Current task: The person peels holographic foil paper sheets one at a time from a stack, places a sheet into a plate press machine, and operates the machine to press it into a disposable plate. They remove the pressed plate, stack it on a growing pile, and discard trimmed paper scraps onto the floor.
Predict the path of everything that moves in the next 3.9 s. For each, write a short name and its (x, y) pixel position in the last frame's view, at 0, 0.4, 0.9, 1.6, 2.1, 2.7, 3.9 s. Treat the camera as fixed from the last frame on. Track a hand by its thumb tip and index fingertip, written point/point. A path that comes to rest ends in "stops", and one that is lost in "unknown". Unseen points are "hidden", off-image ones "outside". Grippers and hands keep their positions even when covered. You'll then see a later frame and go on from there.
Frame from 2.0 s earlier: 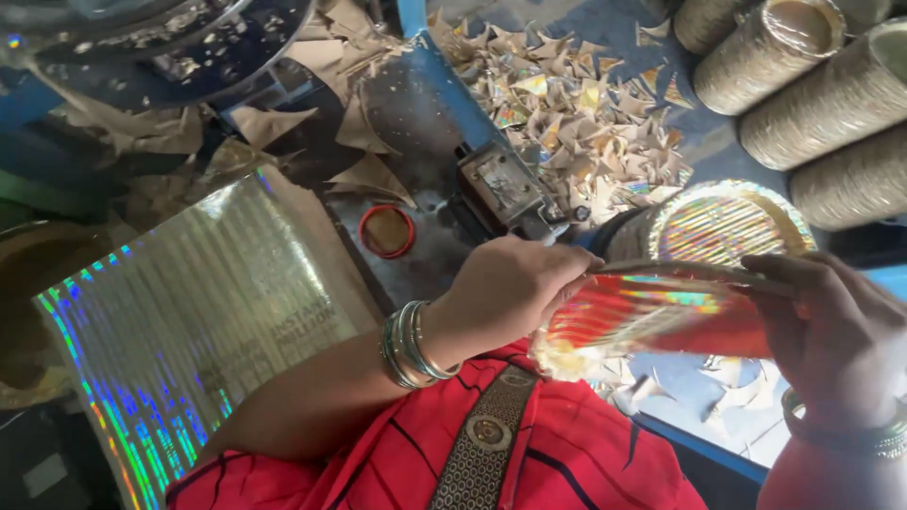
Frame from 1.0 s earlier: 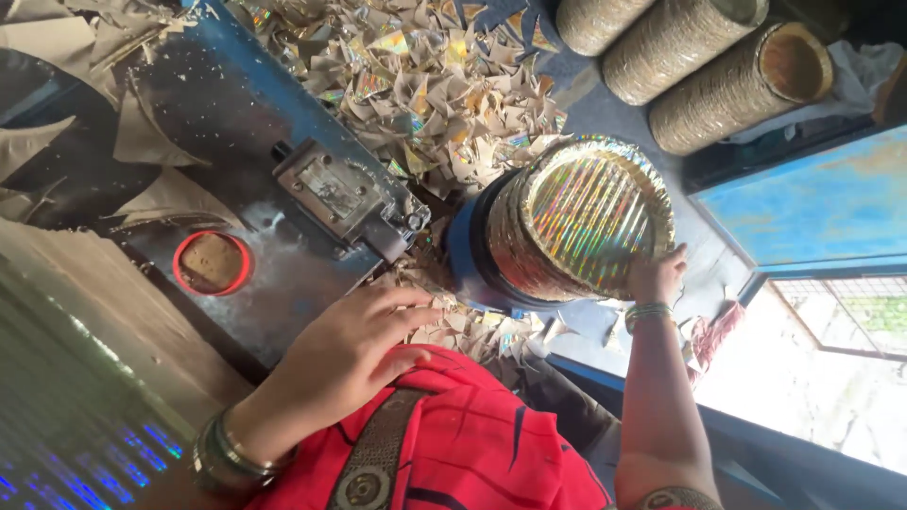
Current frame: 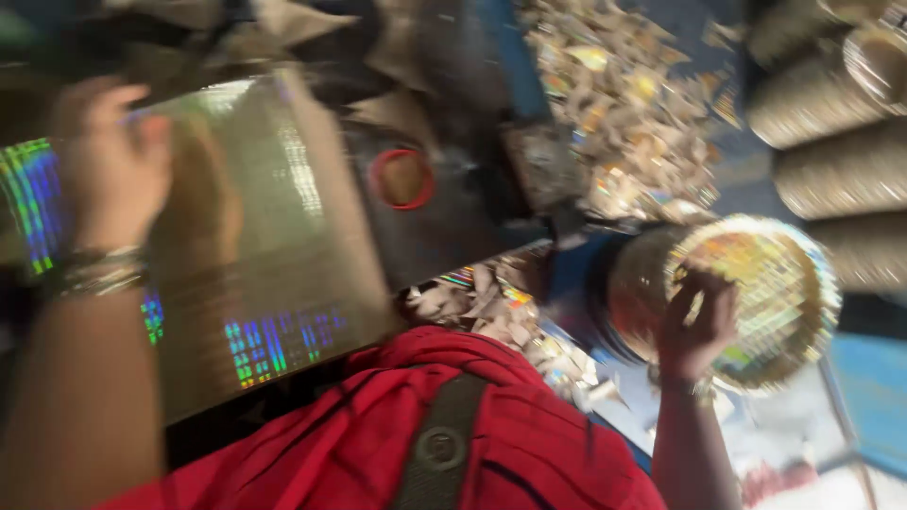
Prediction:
holographic foil paper sheets: (198, 241) (182, 252) (210, 233) (220, 229) (214, 232) (231, 232) (245, 230)
press control lever: (603, 221) (603, 221) (603, 221) (603, 221) (603, 221) (603, 221) (615, 179)
left hand: (152, 131)/(134, 108) (156, 115)/(128, 87) (146, 114)/(113, 68) (146, 107)/(128, 99) (150, 106)/(130, 108) (155, 111)/(140, 105) (162, 116)/(159, 90)
right hand: (685, 282)/(683, 270) (391, 215)/(390, 157) (265, 136)/(238, 86) (274, 99)/(264, 62) (270, 118)/(252, 100) (274, 87)/(265, 54) (667, 176)/(646, 163)

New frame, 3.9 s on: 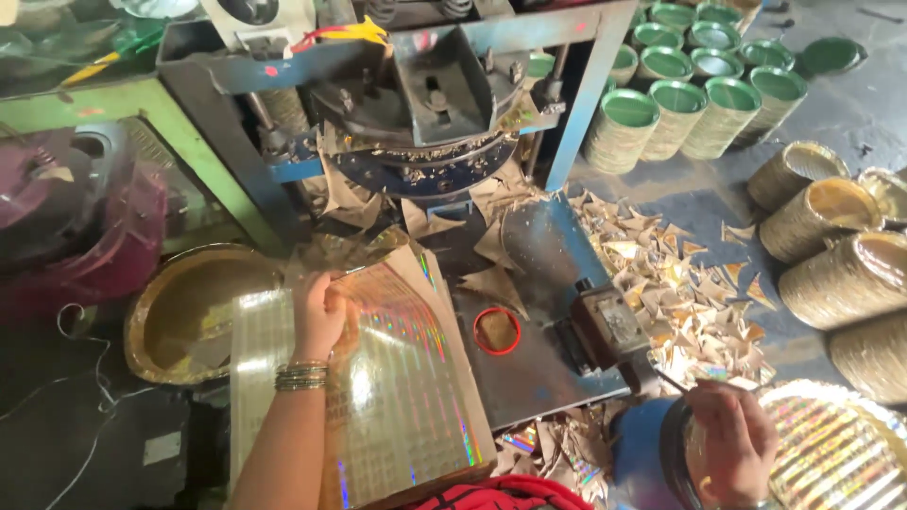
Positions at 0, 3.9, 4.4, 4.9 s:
gold holographic paper plate: hidden (460, 109) (455, 204) (460, 319)
holographic foil paper sheets: (361, 382) hidden hidden outside
press control lever: (677, 385) hidden hidden (641, 413)
right hand: (720, 388)/(700, 376) (433, 175)/(434, 139) (449, 343)/(414, 284) (466, 463)/(445, 435)

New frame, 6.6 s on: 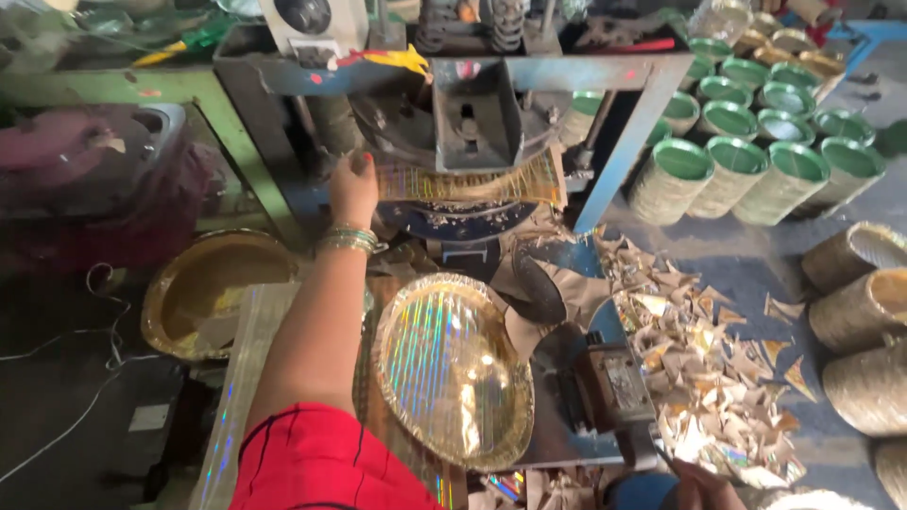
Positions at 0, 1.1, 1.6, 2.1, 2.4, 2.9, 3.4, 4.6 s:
gold holographic paper plate: (453, 371) (499, 389) (792, 414) outside outside outside stops
holographic foil paper sheets: (255, 368) (255, 368) (255, 368) (255, 368) (255, 368) (255, 368) (325, 416) (309, 398)
left hand: (371, 153)/(361, 151) (465, 386)/(471, 334) (628, 492)/(613, 401) outside outside (438, 396)/(446, 378) (367, 321)/(357, 303) (347, 308)/(340, 311)
right hand: (695, 500)/(686, 488) (625, 398)/(671, 356) outside outside outside outside (489, 443)/(497, 397) (419, 333)/(423, 319)

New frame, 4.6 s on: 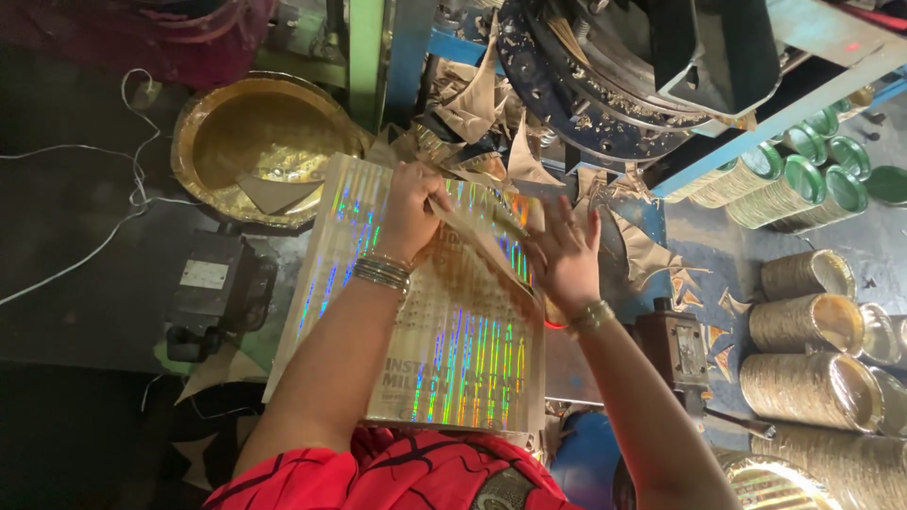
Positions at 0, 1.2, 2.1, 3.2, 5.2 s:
holographic foil paper sheets: (418, 297) (417, 300) (405, 283) (398, 297) hidden
press control lever: (737, 421) (737, 421) (731, 418) (724, 391) hidden
right hand: (527, 243)/(530, 228) (529, 239)/(532, 229) (766, 428)/(760, 412) (734, 322)/(730, 324) (478, 115)/(503, 69)

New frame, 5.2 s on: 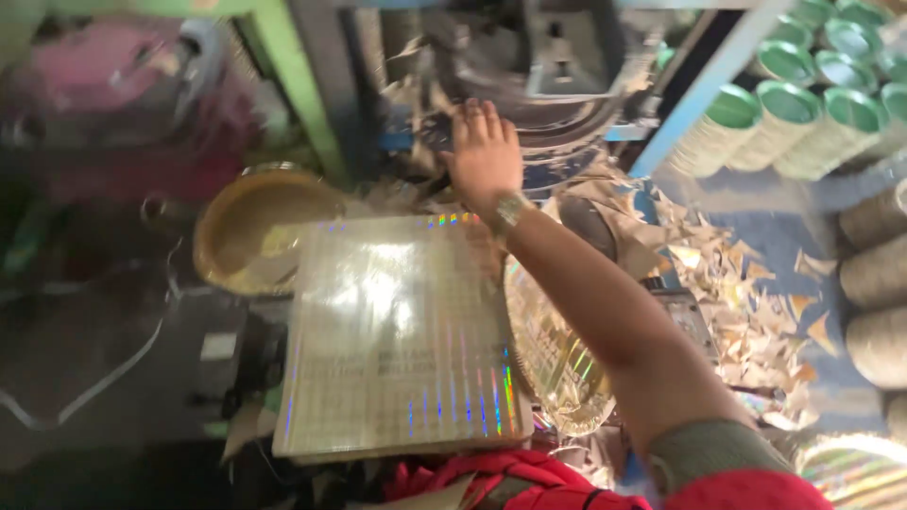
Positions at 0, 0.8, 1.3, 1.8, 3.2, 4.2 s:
gold holographic paper plate: (556, 347) (556, 347) (556, 347) (556, 347) (556, 347) (562, 320)
holographic foil paper sheets: hidden (467, 431) (524, 325) (555, 189) (556, 130) hidden
press control lever: hidden (788, 413) (788, 413) hidden (731, 421) (732, 397)
foil paper trimming: hidden (654, 212) (654, 212) (654, 212) (654, 212) (594, 200)
right hand: (443, 153)/(454, 117) (554, 465)/(520, 424) (624, 330)/(612, 322) (676, 216)/(641, 205) (753, 447)/(748, 424) (781, 420)/(774, 412)

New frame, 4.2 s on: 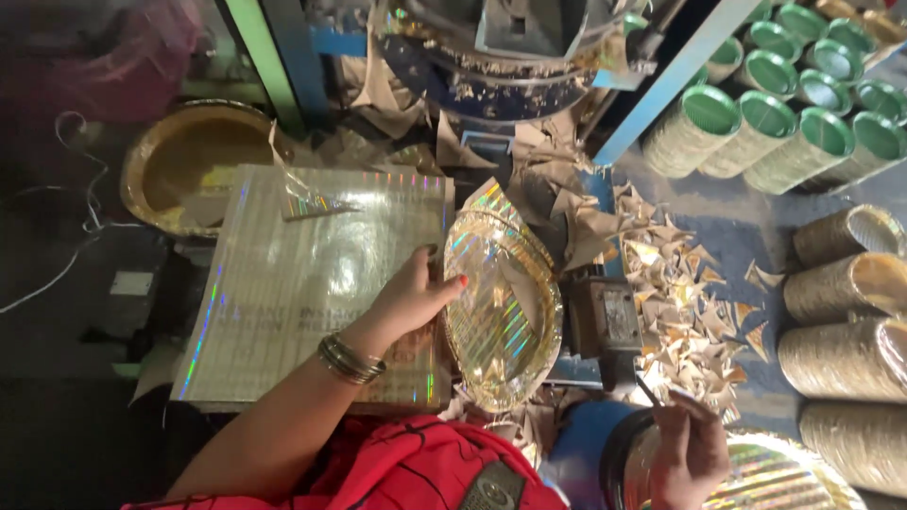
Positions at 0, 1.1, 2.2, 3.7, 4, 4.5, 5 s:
gold holographic paper plate: (502, 309) (804, 374) outside outside outside outside outside
press control lever: (649, 391) hidden hidden (600, 433) stops
foil paper trimming: (489, 198) (759, 419) (691, 432) (697, 509) outside hidden hidden
left hand: (465, 281)/(447, 266) (632, 418)/(641, 371) (544, 373)/(539, 350) (617, 477)/(635, 484) (625, 505)/(665, 472) outside outside
right hand: (691, 415)/(685, 407) outside outside outside outside outside outside

